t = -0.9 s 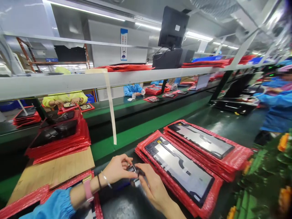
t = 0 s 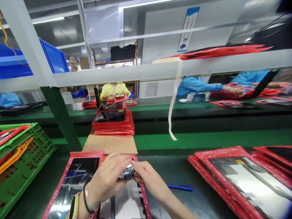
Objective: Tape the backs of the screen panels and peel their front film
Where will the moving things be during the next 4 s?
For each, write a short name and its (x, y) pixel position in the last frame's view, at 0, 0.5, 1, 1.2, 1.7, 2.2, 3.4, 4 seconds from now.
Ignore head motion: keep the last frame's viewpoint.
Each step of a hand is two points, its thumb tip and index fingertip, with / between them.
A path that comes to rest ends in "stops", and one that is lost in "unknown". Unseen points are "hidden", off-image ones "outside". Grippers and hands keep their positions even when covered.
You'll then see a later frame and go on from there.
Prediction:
metal tally counter: (128, 172) (130, 178) (130, 179) (130, 179) (132, 180) (132, 183) (133, 180) (134, 183)
left hand: (130, 174)/(133, 161) (146, 193)/(135, 166) (145, 192)/(134, 165) (147, 195)/(134, 167) (142, 189)/(133, 168) (143, 196)/(134, 168) (142, 191)/(135, 170) (143, 196)/(135, 171)
right hand: (130, 159)/(139, 177) (140, 175)/(137, 186) (137, 172)/(138, 187) (139, 174)/(138, 186) (141, 171)/(141, 188) (142, 178)/(139, 189) (136, 169)/(138, 188) (142, 178)/(139, 189)

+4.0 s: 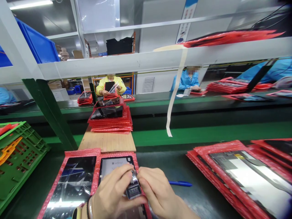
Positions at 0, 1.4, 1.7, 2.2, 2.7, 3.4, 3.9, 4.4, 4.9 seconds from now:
metal tally counter: (133, 186) (133, 190) (132, 187) (132, 184) (137, 183) (162, 159) stops
blue pen: (179, 183) (179, 183) (179, 183) (179, 183) (179, 183) (179, 183) (179, 183) (174, 184) (169, 186)
tablet screen panel with film: (120, 190) (120, 190) (120, 190) (120, 190) (120, 190) (120, 190) (122, 194) (122, 177) (114, 166)
left hand: (144, 202)/(135, 175) (143, 200)/(136, 176) (142, 195)/(137, 175) (142, 194)/(138, 179) (145, 186)/(133, 154) (94, 193)/(95, 186) (104, 196)/(98, 188) (101, 173)/(105, 164) (87, 148)/(91, 138)
right hand: (143, 182)/(139, 194) (138, 182)/(142, 200) (136, 178)/(140, 199) (137, 171)/(149, 193) (140, 200)/(132, 172) (166, 164)/(165, 152) unknown

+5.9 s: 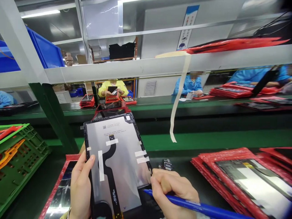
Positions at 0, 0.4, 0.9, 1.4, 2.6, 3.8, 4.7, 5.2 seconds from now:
blue pen: (196, 206) (198, 208) (194, 176) (202, 189) (192, 179) hidden (183, 210) (217, 215)
tablet screen panel with film: (118, 167) (119, 167) (125, 168) (122, 168) (116, 147) (131, 156) (114, 151) (111, 160)
left hand: (94, 152)/(91, 144) (97, 151)/(93, 142) (98, 154)/(97, 142) (107, 160)/(102, 143) (106, 168)/(109, 153) (88, 156)/(89, 158) (70, 156)/(72, 156) (68, 154)/(69, 156)
right hand: (151, 175)/(174, 201) (153, 177)/(174, 204) (158, 154)/(145, 152) (162, 190)/(150, 158) (163, 152)/(150, 141) unknown

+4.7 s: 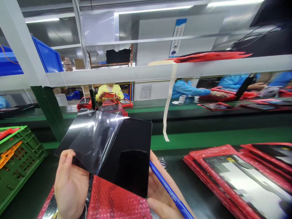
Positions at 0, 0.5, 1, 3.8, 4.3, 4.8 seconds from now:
blue pen: (171, 192) (197, 193) (198, 184) (179, 167) (186, 166) (188, 168)
tablet screen panel with film: (112, 151) (111, 159) (108, 161) (133, 180) (131, 186) (131, 187)
right hand: (151, 199)/(144, 148) (146, 179)/(141, 169) (151, 171)/(149, 183) (156, 162)/(168, 160) (158, 155)/(166, 153) (158, 155)/(164, 152)

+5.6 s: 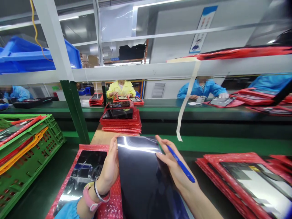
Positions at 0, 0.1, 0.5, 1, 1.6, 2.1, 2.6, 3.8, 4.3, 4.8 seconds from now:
blue pen: (181, 164) (178, 165) (154, 169) (155, 183) (180, 176) (211, 201) (162, 200) (206, 181) (195, 169) (206, 170)
tablet screen panel with film: (146, 181) (146, 184) (129, 196) (137, 199) (90, 181) (85, 174) stops
red bubble sleeve: (116, 195) (116, 195) (116, 195) (134, 194) (85, 179) (73, 174) stops
tablet screen panel with film: hidden hidden hidden hidden (130, 190) (130, 190) (130, 190) (131, 162) (130, 156) (133, 159)
left hand: (116, 141)/(119, 135) (117, 143)/(119, 137) (108, 181)/(104, 179) unknown
right hand: (157, 152)/(162, 145) (156, 153)/(159, 148) (141, 163)/(143, 161) (146, 167)/(144, 164) (175, 163)/(170, 157) (170, 172)/(165, 186) (140, 197)/(151, 207) (170, 168)/(154, 156) (149, 153)/(162, 162) (160, 156)/(160, 166)

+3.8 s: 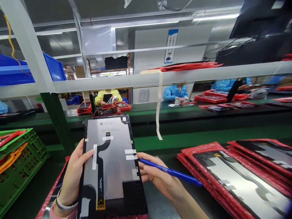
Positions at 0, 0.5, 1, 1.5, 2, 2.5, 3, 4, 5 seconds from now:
blue pen: (170, 172) (164, 163) (171, 162) (170, 164) (173, 162) (171, 171) (171, 171) (166, 162) (168, 178)
tablet screen panel with film: (111, 165) (111, 160) (114, 162) (118, 162) (113, 163) (113, 162) (113, 160) (126, 162) (120, 154)
left hand: (96, 147)/(93, 135) (95, 149)/(88, 136) (97, 150)/(91, 136) (104, 154)/(98, 139) (97, 148)/(93, 135) (96, 147)/(92, 135) (96, 145)/(94, 136) (115, 171)/(130, 161) (89, 146)/(90, 147)
right hand: (143, 165)/(133, 157) (128, 155)/(140, 162) (137, 156)/(139, 165) (133, 153)/(147, 163) (149, 140)/(139, 141) (133, 165)/(132, 159) (135, 161)/(131, 157) (149, 152)/(133, 154) (143, 162)/(132, 145)

